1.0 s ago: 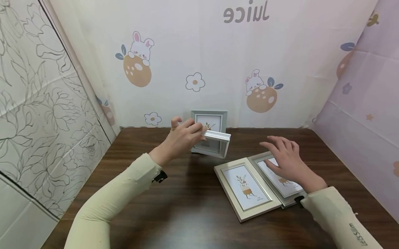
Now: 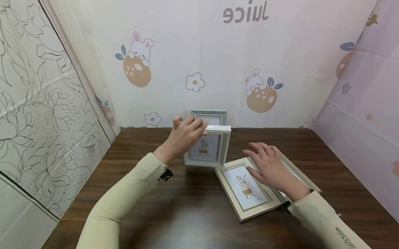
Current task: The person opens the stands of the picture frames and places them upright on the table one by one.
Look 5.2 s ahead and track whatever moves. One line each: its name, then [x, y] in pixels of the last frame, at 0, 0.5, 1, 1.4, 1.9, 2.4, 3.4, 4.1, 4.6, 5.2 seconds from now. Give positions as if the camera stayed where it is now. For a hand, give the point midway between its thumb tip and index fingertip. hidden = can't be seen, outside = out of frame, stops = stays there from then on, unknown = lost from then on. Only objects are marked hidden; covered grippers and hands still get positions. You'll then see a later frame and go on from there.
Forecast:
white picture frame: [206, 146] [208, 151] [209, 154] [208, 154] [203, 152] [194, 148] [178, 150] stops
left hand: [213, 129] [216, 130] [217, 131] [216, 130] [211, 128] [200, 126] [184, 129] [183, 129] [183, 128] [187, 126]
right hand: [251, 159] [242, 164] [238, 164] [236, 165] [231, 162] [220, 158] [203, 161] [202, 161] [202, 161] [207, 159]

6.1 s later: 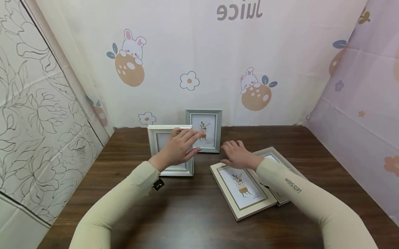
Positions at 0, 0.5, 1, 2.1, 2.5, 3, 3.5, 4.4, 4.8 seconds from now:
cream picture frame: [243, 187] [243, 187] [241, 186] [240, 179] [240, 176] [239, 171] [237, 169] [236, 157] [239, 155]
left hand: [209, 141] [221, 160] [225, 170] [221, 158] [219, 152] [214, 145] [212, 140] [211, 134] [208, 128]
right hand: [228, 156] [232, 162] [231, 165] [235, 155] [236, 152] [238, 147] [238, 145] [238, 134] [238, 133]

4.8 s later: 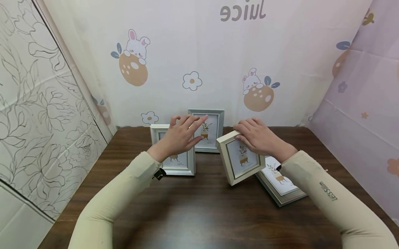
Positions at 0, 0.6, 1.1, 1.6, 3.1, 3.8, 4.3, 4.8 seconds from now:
cream picture frame: [242, 156] [244, 156] [242, 151] [239, 142] [240, 131] [238, 131] [236, 132] [235, 134]
left hand: [211, 128] [211, 130] [211, 132] [211, 135] [211, 126] [221, 123] [225, 128] [225, 131]
right hand: [241, 133] [242, 137] [244, 141] [245, 144] [258, 141] [257, 142] [254, 143] [253, 146]

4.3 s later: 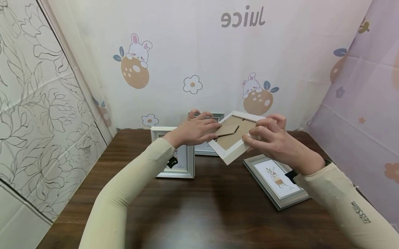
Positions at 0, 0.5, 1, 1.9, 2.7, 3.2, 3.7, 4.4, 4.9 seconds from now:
left hand: [225, 131] [225, 134] [226, 133] [224, 128] [225, 128] [224, 130] [224, 128] [217, 121] [218, 119]
right hand: [254, 145] [252, 148] [254, 146] [256, 146] [257, 145] [256, 145] [257, 143] [255, 134] [255, 128]

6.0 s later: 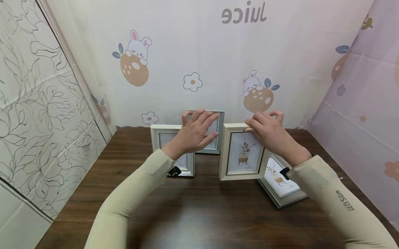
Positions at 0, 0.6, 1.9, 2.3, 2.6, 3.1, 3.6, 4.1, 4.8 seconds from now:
cream picture frame: [244, 151] [242, 154] [231, 154] [225, 154] stops
left hand: [225, 125] [232, 133] [225, 133] [220, 135] [218, 135] [217, 136] [217, 137] [218, 137] [227, 142]
right hand: [252, 129] [249, 130] [236, 130] [231, 133] [229, 134] [228, 134] [228, 134] [229, 133] [249, 129]

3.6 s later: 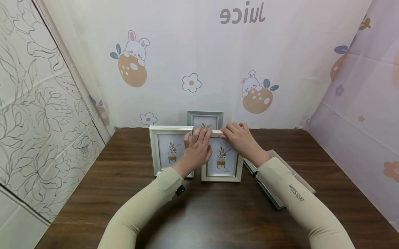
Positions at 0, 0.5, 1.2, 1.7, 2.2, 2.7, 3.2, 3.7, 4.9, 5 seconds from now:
silver-grey picture frame: [276, 178] [276, 178] [276, 178] [276, 178] [276, 178] [276, 178] [276, 177] [279, 175] [292, 165] [293, 164]
left hand: [216, 137] [217, 138] [227, 143] [234, 156] [240, 170] [246, 179] [246, 180] [244, 177] [242, 161] [242, 161]
right hand: [227, 135] [228, 134] [248, 130] [264, 133] [276, 146] [284, 156] [284, 156] [286, 153] [287, 139] [287, 139]

